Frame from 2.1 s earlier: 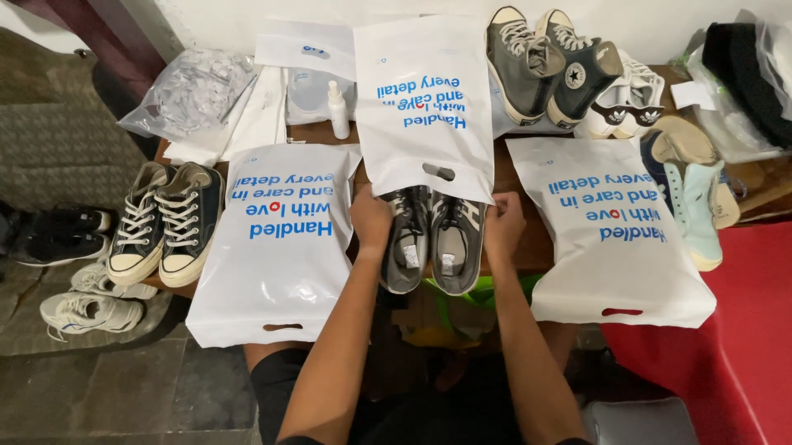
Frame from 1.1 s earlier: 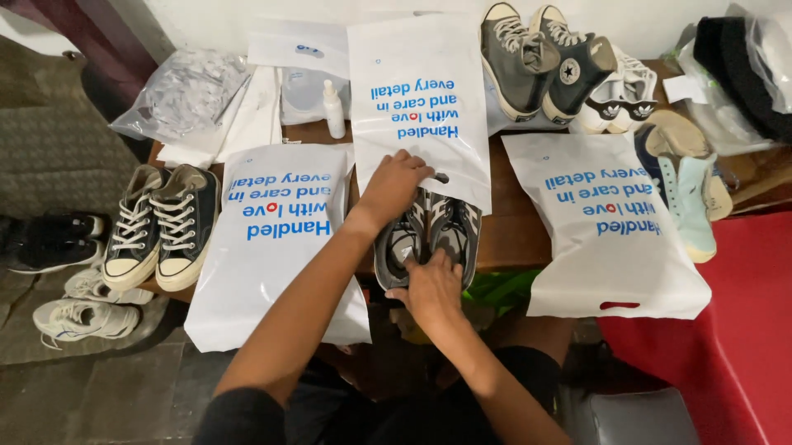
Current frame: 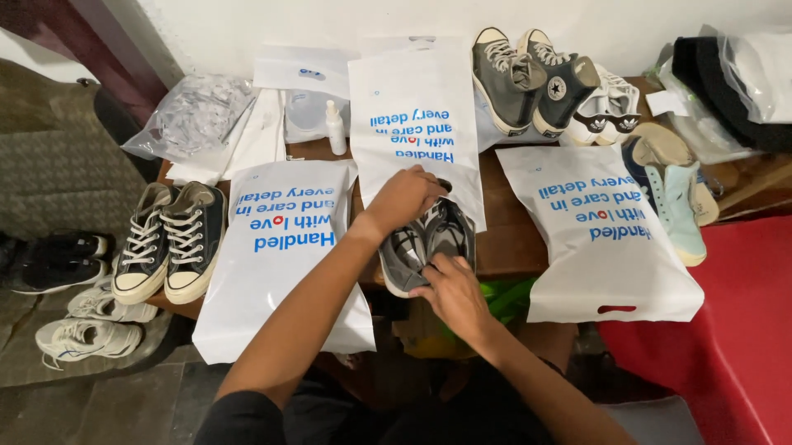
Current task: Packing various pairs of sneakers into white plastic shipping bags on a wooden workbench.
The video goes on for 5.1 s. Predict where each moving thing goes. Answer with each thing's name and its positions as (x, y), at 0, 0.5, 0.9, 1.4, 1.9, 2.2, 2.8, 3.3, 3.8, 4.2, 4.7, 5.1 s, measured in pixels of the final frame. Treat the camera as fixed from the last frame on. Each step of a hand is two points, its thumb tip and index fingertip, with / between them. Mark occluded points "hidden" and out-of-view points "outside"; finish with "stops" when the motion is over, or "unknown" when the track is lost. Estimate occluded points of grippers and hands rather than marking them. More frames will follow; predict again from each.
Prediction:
white printed plastic bag: (415, 130) (421, 136) (415, 134) (415, 135) (422, 143) (435, 171) (455, 117) (448, 222) (440, 252) (439, 256) (430, 249) (432, 244)
pair of grey striped sneakers: (427, 247) (440, 240) (433, 239) (433, 239) (444, 195) (442, 144) hidden hidden hidden hidden hidden hidden
left hand: (433, 196)/(446, 195) (435, 213)/(449, 209) (381, 226)/(380, 187) (366, 230)/(356, 199) (366, 187)/(365, 176) (353, 135)/(364, 146) (336, 77)/(347, 101) (360, 263)/(385, 257) (369, 337)/(384, 320) (428, 257)/(387, 234) (427, 246)/(389, 223) (416, 247)/(369, 243)
right hand: (414, 294)/(427, 283) (419, 260)/(430, 248) (477, 235)/(475, 219) (484, 220)/(484, 202) (509, 184)/(504, 176) (530, 142)/(523, 140) (584, 69)/(563, 62) (574, 255)/(548, 225) (542, 360)/(522, 334) (483, 183)/(496, 195) (485, 176)/(483, 184) (475, 204)/(490, 214)

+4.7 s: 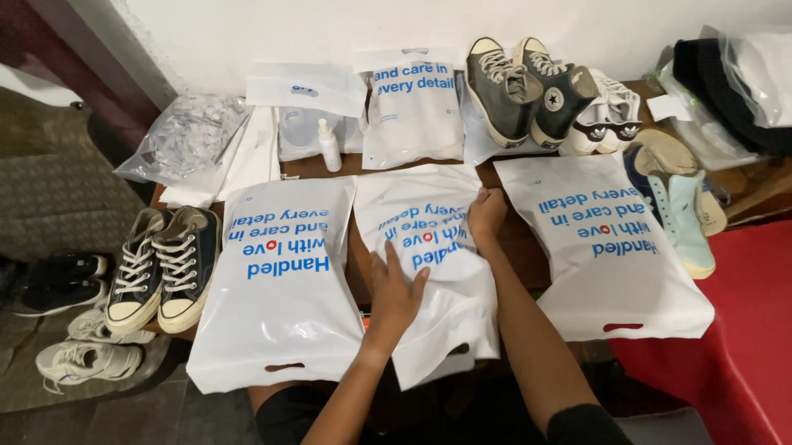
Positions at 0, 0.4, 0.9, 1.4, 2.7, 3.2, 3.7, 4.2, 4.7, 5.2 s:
white printed plastic bag: (431, 266) (432, 261) (432, 248) (438, 259) (439, 258) (439, 259) (441, 267) (449, 268) (427, 185) (425, 214)
left hand: (426, 266)/(387, 243) (415, 268)/(367, 263) (412, 275)/(388, 261) (380, 297)/(360, 271) (397, 314)/(402, 303) (399, 325)/(395, 311) (413, 297)/(399, 304) (411, 283)/(420, 285) (390, 218)/(397, 211) (405, 251)/(394, 261)
right hand: (485, 188)/(483, 195) (475, 218)/(491, 227) (487, 249)/(491, 250) (504, 272)/(522, 265) (497, 299)/(511, 291) (483, 304)/(499, 282) (469, 301)/(474, 305) (490, 285)/(479, 280) (468, 218)/(463, 213) (458, 250)/(458, 250)

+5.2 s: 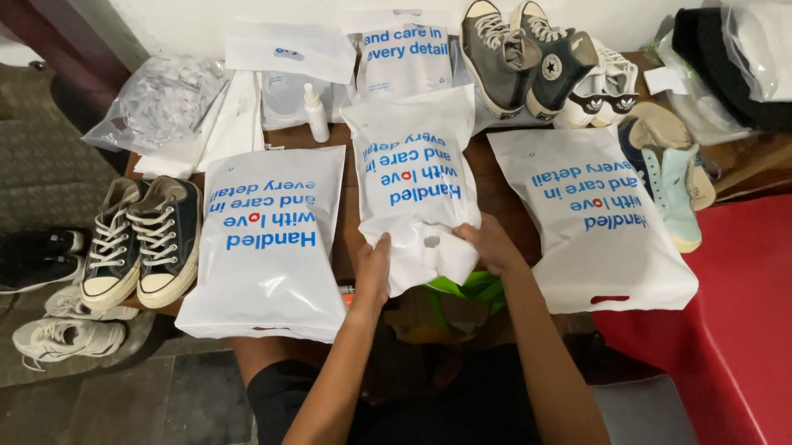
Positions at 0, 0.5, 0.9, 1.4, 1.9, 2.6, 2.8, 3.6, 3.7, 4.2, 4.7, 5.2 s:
white printed plastic bag: (415, 185) (420, 201) (419, 204) stops
left hand: (394, 223)/(383, 233) (387, 249)/(368, 258) (363, 272)/(364, 276) (386, 315)/(364, 291) (355, 288)/(364, 282) (355, 285)/(358, 285) (355, 285)/(356, 287) (345, 284)/(353, 283) (342, 285)/(351, 283) (340, 283)/(350, 282) (339, 291)/(350, 279) (347, 298)/(359, 275)
right hand: (449, 222)/(448, 223) (469, 235)/(495, 228) (484, 245)/(507, 221) (408, 288)/(396, 273) (396, 281)/(391, 274) (373, 280)/(375, 284) (372, 279)/(374, 285) (458, 275)/(460, 280) (473, 272)/(474, 276) (505, 271)/(505, 276) (511, 275)/(504, 278) (430, 305)/(419, 300)

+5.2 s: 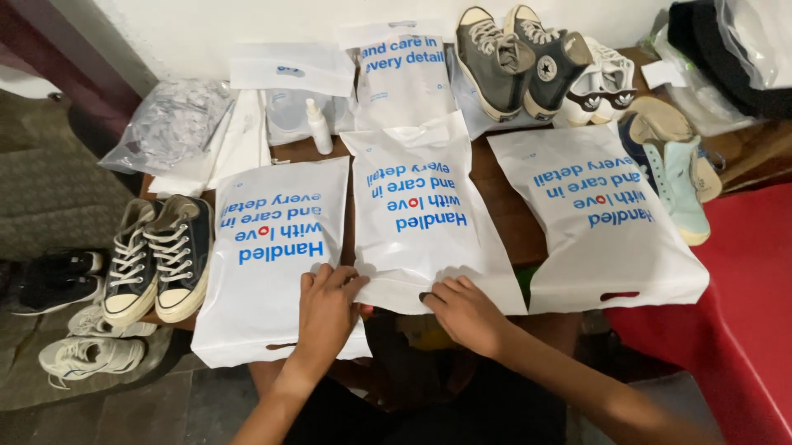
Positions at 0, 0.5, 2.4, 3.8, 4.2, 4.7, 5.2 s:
white printed plastic bag: (423, 215) (411, 206) (398, 48) (400, 75) (401, 82) (397, 97) (393, 102)
left hand: (355, 305)/(366, 282) (352, 267)/(299, 239) (388, 159)/(401, 103) (407, 187)/(389, 137) (430, 204)/(404, 158) (434, 230)/(407, 194) (438, 254)/(414, 219)
right hand: (437, 309)/(427, 304) (441, 234)/(438, 259) outside (427, 176)/(461, 130) (427, 185)/(461, 140) (423, 198)/(464, 150) (418, 201)/(463, 151)

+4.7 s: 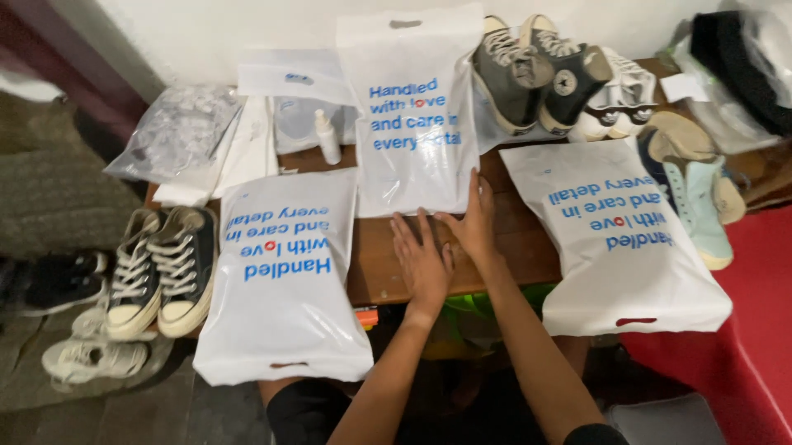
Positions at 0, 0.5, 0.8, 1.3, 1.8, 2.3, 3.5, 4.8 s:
pair of black low-top sneakers: (161, 272) (161, 272) (161, 272) (161, 272) (171, 265) (173, 266) (423, 267) (430, 262)
left hand: (445, 245)/(419, 208) (450, 270)/(426, 234) (454, 283)/(435, 248) (374, 300)/(378, 272) (171, 216)/(150, 228) (143, 218)/(145, 227) (456, 258)/(452, 258) (269, 250)/(250, 252)
right hand: (434, 212)/(478, 164) (430, 215)/(477, 165) (436, 205)/(479, 168) (434, 211)/(473, 168) (437, 205)/(477, 167) (438, 202)/(477, 165) (476, 293)/(506, 248) (298, 249)/(340, 228)

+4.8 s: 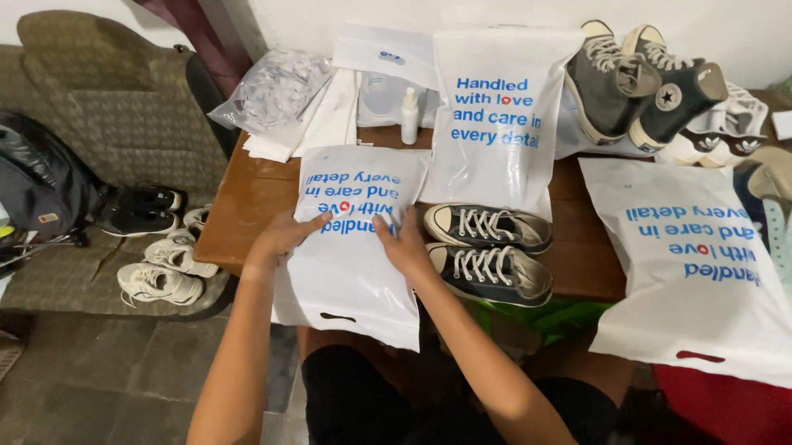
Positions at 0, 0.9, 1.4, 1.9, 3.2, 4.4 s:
white printed plastic bag: (353, 241) (294, 256) (242, 237) stops
clear bag of silica packets: (272, 90) (272, 90) (272, 90) (276, 89) (287, 86) (289, 83)
left hand: (340, 211)/(318, 212) (243, 235)/(252, 239) (198, 208)/(200, 210) (255, 126)/(252, 119) (259, 119)/(262, 126) (255, 102)/(261, 106)
right hand: (367, 215)/(404, 205) (318, 254)/(344, 215) (268, 243)/(296, 205) (437, 279)/(430, 260) (538, 307)/(536, 291) (538, 312)/(538, 294)

